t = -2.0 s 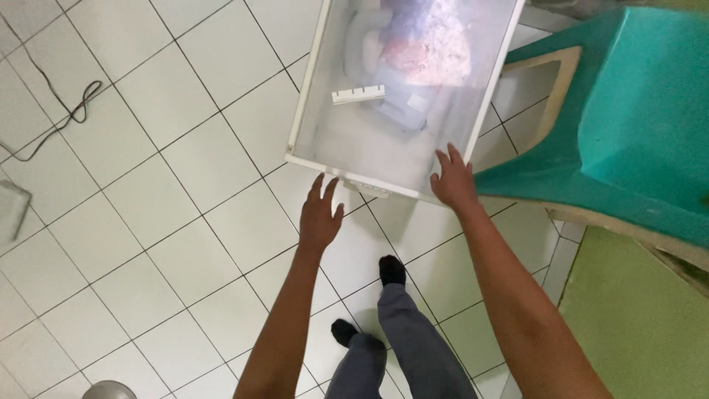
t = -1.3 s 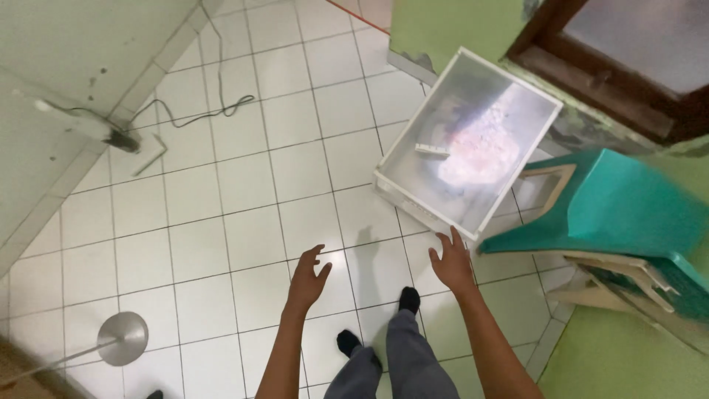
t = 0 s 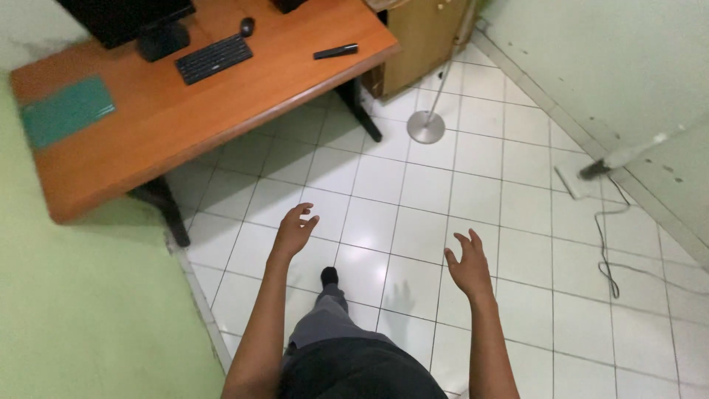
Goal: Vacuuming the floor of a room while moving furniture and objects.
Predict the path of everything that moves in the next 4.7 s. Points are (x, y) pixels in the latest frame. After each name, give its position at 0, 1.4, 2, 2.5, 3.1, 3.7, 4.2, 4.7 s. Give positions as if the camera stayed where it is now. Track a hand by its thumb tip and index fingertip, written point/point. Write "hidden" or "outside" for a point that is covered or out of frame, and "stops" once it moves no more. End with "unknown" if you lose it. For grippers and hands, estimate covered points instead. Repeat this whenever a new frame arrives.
silver floor lamp: (449, 67) (449, 67) (449, 67) (449, 67) outside outside outside outside
left hand: (318, 218)/(311, 206) (350, 101)/(346, 96) (417, 38)/(412, 36) outside outside outside (451, 11)/(437, 20) (478, 72)/(463, 83)
right hand: (447, 250)/(457, 235) (471, 117)/(480, 110) (517, 47)/(523, 43) outside outside outside outside outside

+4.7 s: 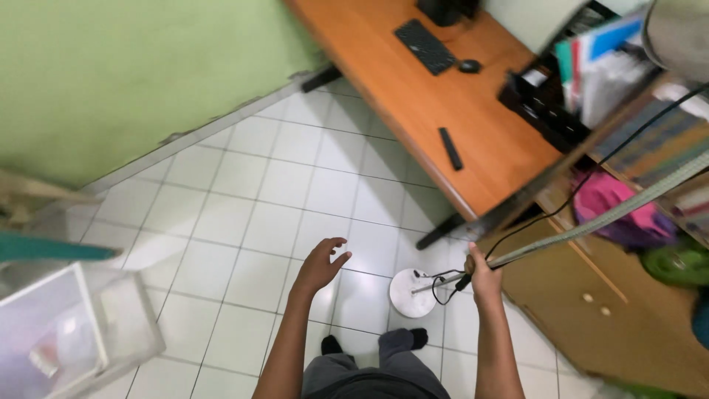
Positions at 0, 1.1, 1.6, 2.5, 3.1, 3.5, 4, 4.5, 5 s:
silver floor lamp: (493, 264) (192, 230) (40, 296) outside outside outside outside outside (6, 295)
left hand: (350, 255)/(344, 243) outside outside outside outside outside outside outside outside
right hand: (472, 245)/(482, 266) (119, 260)/(151, 261) outside outside outside outside outside outside outside

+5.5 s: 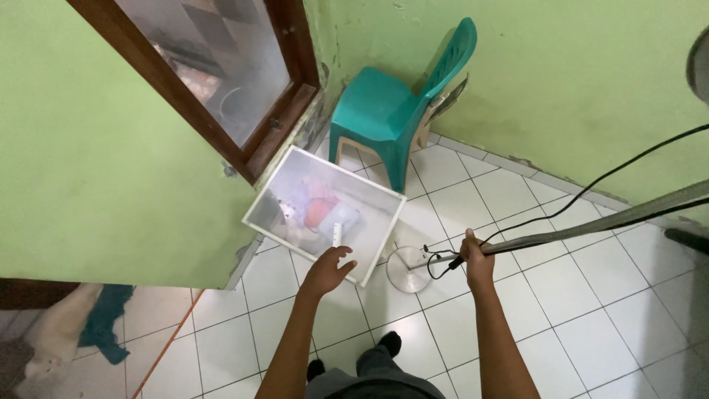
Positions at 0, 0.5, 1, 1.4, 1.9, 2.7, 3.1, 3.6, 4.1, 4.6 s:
silver floor lamp: (487, 249) (490, 224) (500, 214) (479, 223) stops
left hand: (356, 264)/(350, 252) (379, 251)/(374, 239) (378, 245)/(375, 233) (371, 238)/(370, 225) (329, 247)/(337, 236) outside outside outside outside outside
right hand: (468, 230)/(475, 255) (473, 219)/(469, 219) (481, 219)/(495, 210) (475, 254)/(506, 246) (438, 335)/(471, 344) outside outside outside outside outside

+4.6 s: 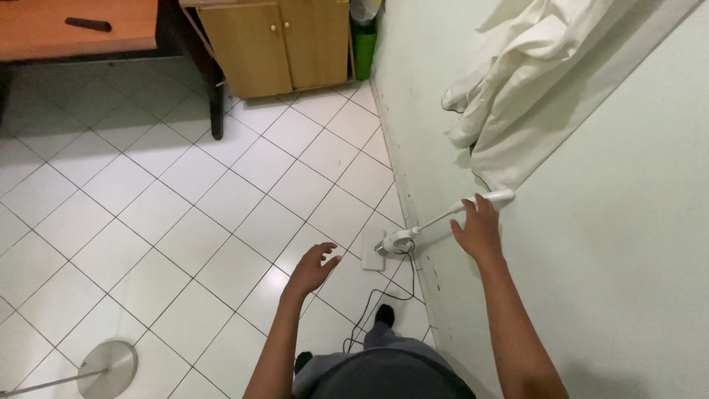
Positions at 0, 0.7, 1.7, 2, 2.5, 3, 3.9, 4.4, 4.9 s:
white stick vacuum cleaner: (403, 238) (389, 243) (252, 320) (233, 348) (222, 376) (235, 316) (272, 313) (267, 327) (276, 325)
left hand: (339, 257)/(333, 247) (338, 257)/(328, 247) (290, 298)/(286, 307) (268, 310)/(268, 329) (245, 353)/(237, 349) (201, 376)/(171, 345) (232, 375)/(215, 345) outside/(200, 383) outside/(188, 393)
right hand: (452, 221)/(465, 200) (427, 221)/(427, 215) (333, 283)/(338, 266) (319, 292)/(324, 279) (278, 310)/(282, 315) (303, 278)/(311, 281) (248, 350)/(254, 333) outside/(236, 368) (231, 385)/(257, 352)

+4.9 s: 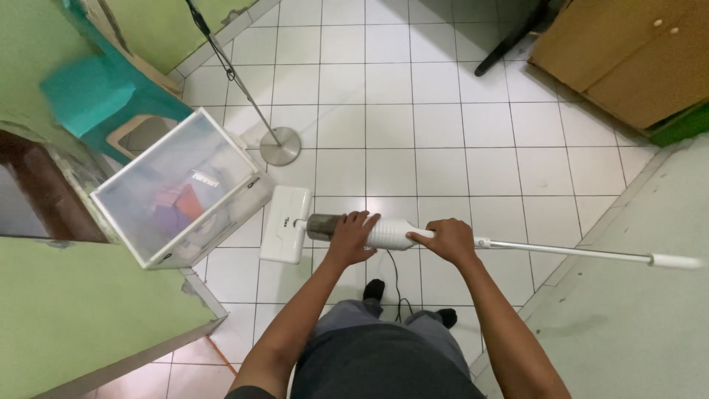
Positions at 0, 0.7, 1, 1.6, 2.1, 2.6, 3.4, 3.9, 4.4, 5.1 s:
white stick vacuum cleaner: (393, 234) (390, 239) (405, 241) (464, 262) (444, 253) (436, 248) (433, 250) (440, 260) (442, 276) (402, 269)
left hand: (372, 248)/(375, 213) (366, 251)/(375, 222) (376, 254)/(371, 223) (380, 297)/(369, 283) (379, 314)/(368, 303) (370, 319)/(359, 309) (375, 320)/(365, 311) (392, 312)/(394, 303) (386, 314)/(386, 304) (327, 341)/(325, 329)
right hand: (405, 239)/(430, 240) (479, 257)/(503, 265) (488, 261)/(520, 277) (518, 292)/(532, 307) (488, 289)/(490, 293) (476, 278)/(477, 280) (471, 280)/(470, 279) (506, 285)/(506, 285) (514, 328)/(518, 310) (487, 305)/(477, 281)

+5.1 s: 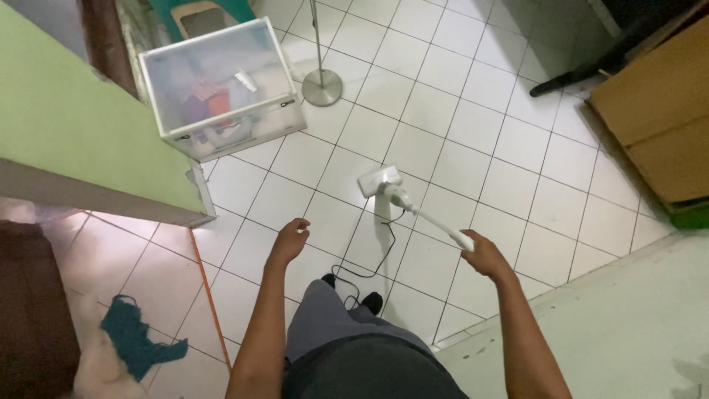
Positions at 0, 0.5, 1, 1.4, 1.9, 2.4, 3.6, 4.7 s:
white stick vacuum cleaner: (399, 197) (342, 194) (260, 154) (216, 132) (195, 115) (211, 100) (200, 103) (297, 107)
left hand: (307, 233)/(308, 225) (256, 251)/(253, 245) (222, 236)/(220, 232) (208, 228)/(205, 226) (234, 193)/(230, 192) (230, 187)/(226, 187) (236, 211)/(231, 213) (224, 216)/(221, 214)
right hand: (463, 253)/(462, 232) (430, 208)/(415, 192) (343, 147)/(329, 140) (290, 106)/(273, 102) (256, 73)/(239, 71) (255, 53)/(251, 51) (242, 58)/(244, 55) (364, 69)/(376, 64)

